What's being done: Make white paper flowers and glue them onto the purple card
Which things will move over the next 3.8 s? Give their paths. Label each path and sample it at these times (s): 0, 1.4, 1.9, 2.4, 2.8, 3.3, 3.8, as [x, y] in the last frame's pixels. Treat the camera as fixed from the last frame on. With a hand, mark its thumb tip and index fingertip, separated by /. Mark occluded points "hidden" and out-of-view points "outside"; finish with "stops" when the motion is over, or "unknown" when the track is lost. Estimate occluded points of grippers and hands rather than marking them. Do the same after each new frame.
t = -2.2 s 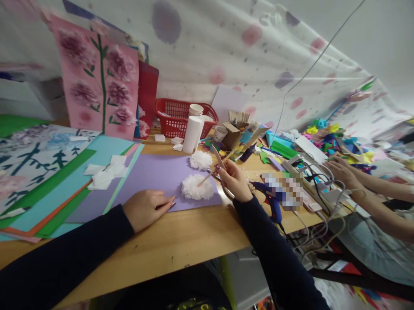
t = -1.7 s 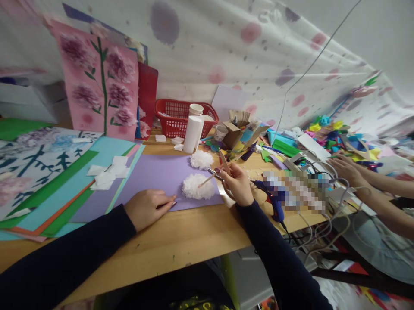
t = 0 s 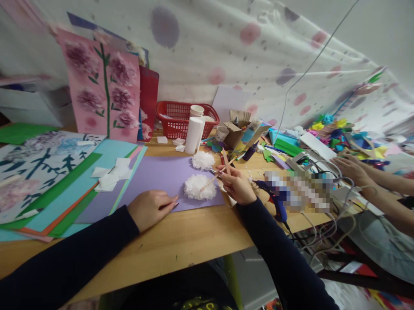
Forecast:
pointed flat wooden craft stick: [226, 164] [228, 150] [242, 152] [236, 155] [231, 158] [227, 164] [292, 151]
thin wooden stick: [210, 182] [216, 176] [236, 184] [226, 184] [218, 183] [221, 194] [300, 195]
left hand: [176, 201]/[175, 206] [176, 201]/[175, 206] [176, 201]/[177, 202] [177, 196]/[177, 201] [183, 194]/[184, 196] [182, 195]/[184, 197] [178, 198]/[181, 199]
right hand: [218, 173]/[219, 170] [222, 156]/[226, 164] [233, 158]/[239, 169] unknown

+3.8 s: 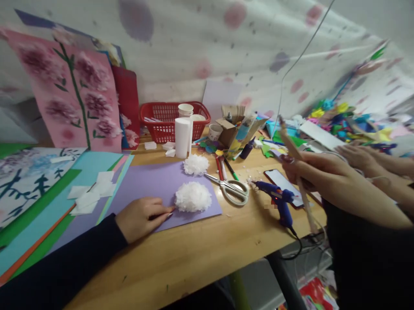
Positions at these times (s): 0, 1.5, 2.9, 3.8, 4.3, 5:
pointed flat wooden craft stick: [292, 150] [230, 155] hidden [191, 224] [198, 227] [202, 227]
thin wooden stick: [305, 202] [198, 194] stops
white tissue paper square: hidden hidden hidden [171, 220] [166, 250] [162, 250]
thin white tissue paper piece: hidden hidden hidden [166, 227] [147, 227] [175, 222]
left hand: [168, 212]/[173, 211] [168, 213]/[174, 212] [76, 181]/[60, 184] [164, 235]/[153, 222] [142, 226]/[142, 229] [156, 232]/[148, 224]
right hand: [282, 164]/[286, 180] [237, 168]/[229, 154] unknown

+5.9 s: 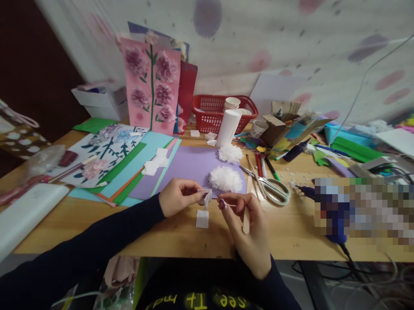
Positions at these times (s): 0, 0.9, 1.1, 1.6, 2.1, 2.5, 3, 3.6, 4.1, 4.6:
pointed flat wooden craft stick: [247, 207] [251, 205] [259, 203] [257, 203] [263, 205] [272, 209] [286, 208] [265, 206] [260, 198] [263, 204]
thin white tissue paper piece: [207, 197] [204, 192] [199, 180] [222, 201] [228, 199] [238, 199] [248, 197] [229, 192] hidden hidden
left hand: [207, 196]/[206, 198] [206, 188]/[203, 190] [200, 180]/[197, 183] [220, 201]/[221, 197] [225, 199]/[224, 198] [233, 197]/[227, 184] [237, 196]/[228, 176] [226, 191]/[217, 169] [224, 190]/[225, 170] [224, 184]/[227, 168]
right hand: [223, 204]/[238, 213] [230, 199]/[242, 212] [238, 198]/[249, 210] [234, 203]/[248, 213] [238, 203]/[254, 212] [245, 208]/[262, 217] [268, 207]/[268, 210] [283, 196]/[255, 206] [261, 191]/[251, 203] [273, 195]/[254, 204]

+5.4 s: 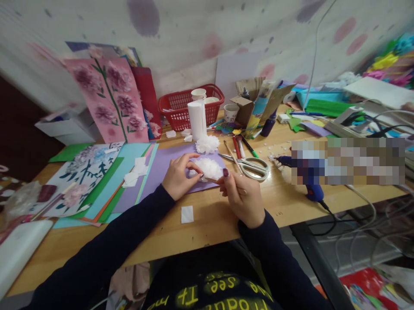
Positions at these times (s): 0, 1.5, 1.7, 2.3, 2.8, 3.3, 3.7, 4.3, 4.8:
pointed flat wooden craft stick: [221, 183] [204, 204] [205, 205] [206, 206] [217, 195] [221, 197] [221, 198] [230, 195] [225, 182]
small white tissue paper petal: hidden hidden hidden hidden [181, 186] [188, 197] [189, 195] [190, 187] [190, 181]
left hand: [200, 174]/[199, 158] [184, 198]/[188, 178] [185, 198]/[191, 177] [181, 196]/[185, 175] [177, 191]/[179, 169] [188, 199]/[189, 174] [187, 193]/[187, 172] [191, 186]/[191, 166] [189, 183]/[184, 164]
right hand: [226, 174]/[218, 186] [211, 192]/[202, 207] [217, 192]/[205, 209] [207, 193]/[205, 210] [227, 179]/[214, 197] [236, 176]/[218, 196] [236, 177]/[218, 197] [243, 176]/[224, 194] [231, 171]/[221, 184]

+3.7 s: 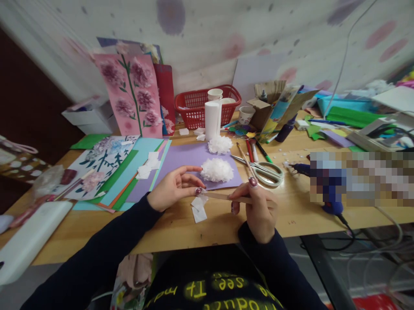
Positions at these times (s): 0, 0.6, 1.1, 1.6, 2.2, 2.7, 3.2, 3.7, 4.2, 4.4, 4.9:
pointed flat wooden craft stick: [236, 199] [245, 197] [240, 184] [242, 182] [240, 186] [240, 185] [246, 197] stops
thin white tissue paper piece: [199, 203] [199, 203] [199, 203] [199, 203] [199, 203] [199, 203] [200, 202] [206, 195] [205, 198] [206, 198] [209, 201]
small white tissue paper petal: [202, 193] [203, 186] [203, 179] [218, 176] hidden hidden hidden hidden hidden hidden hidden
left hand: [201, 191]/[201, 171] [205, 184]/[205, 165] [202, 182]/[198, 163] [214, 180]/[219, 157] [212, 178]/[218, 157] [199, 198]/[199, 187] [202, 195]/[199, 194] [207, 194]/[202, 179] [208, 193]/[203, 177] [209, 194]/[203, 178] [211, 202]/[211, 190]
right hand: [253, 180]/[233, 198] [261, 180]/[239, 196] [247, 173]/[235, 186] [251, 173]/[238, 185] [245, 176]/[234, 188] [245, 176]/[235, 188] [260, 179]/[239, 195] [257, 181]/[237, 196] [263, 183]/[241, 201] [260, 182]/[239, 199] [256, 181]/[237, 198]

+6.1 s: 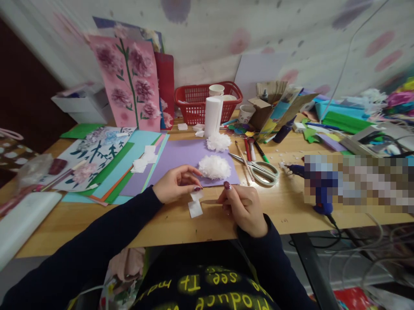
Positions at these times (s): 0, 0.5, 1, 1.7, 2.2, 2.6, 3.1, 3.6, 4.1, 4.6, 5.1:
pointed flat wooden craft stick: [221, 201] [224, 200] [221, 201] [221, 200] [223, 199] [205, 203] [201, 205] [200, 205] [220, 184] [233, 186] [240, 181]
thin white tissue paper piece: [197, 195] [196, 201] [193, 200] [193, 201] [183, 205] [180, 204] [177, 202] [171, 202] [185, 200] [188, 204] [209, 207]
left hand: [201, 190]/[199, 177] [195, 200]/[202, 183] [190, 200]/[195, 179] [191, 203]/[195, 199] [183, 201]/[184, 200] [181, 203]/[178, 205] [172, 204]/[173, 206] [164, 201]/[167, 202] [182, 202]/[183, 205] [185, 204]/[185, 206] [191, 172]/[192, 172]
right hand: [226, 185]/[218, 204] [231, 185]/[220, 204] [223, 187]/[217, 205] [223, 186]/[218, 204] [227, 185]/[218, 203] [209, 195]/[204, 209] [199, 197]/[200, 213] [199, 198]/[200, 214] [206, 193]/[213, 199] [214, 188]/[227, 197] [277, 184]/[237, 177]

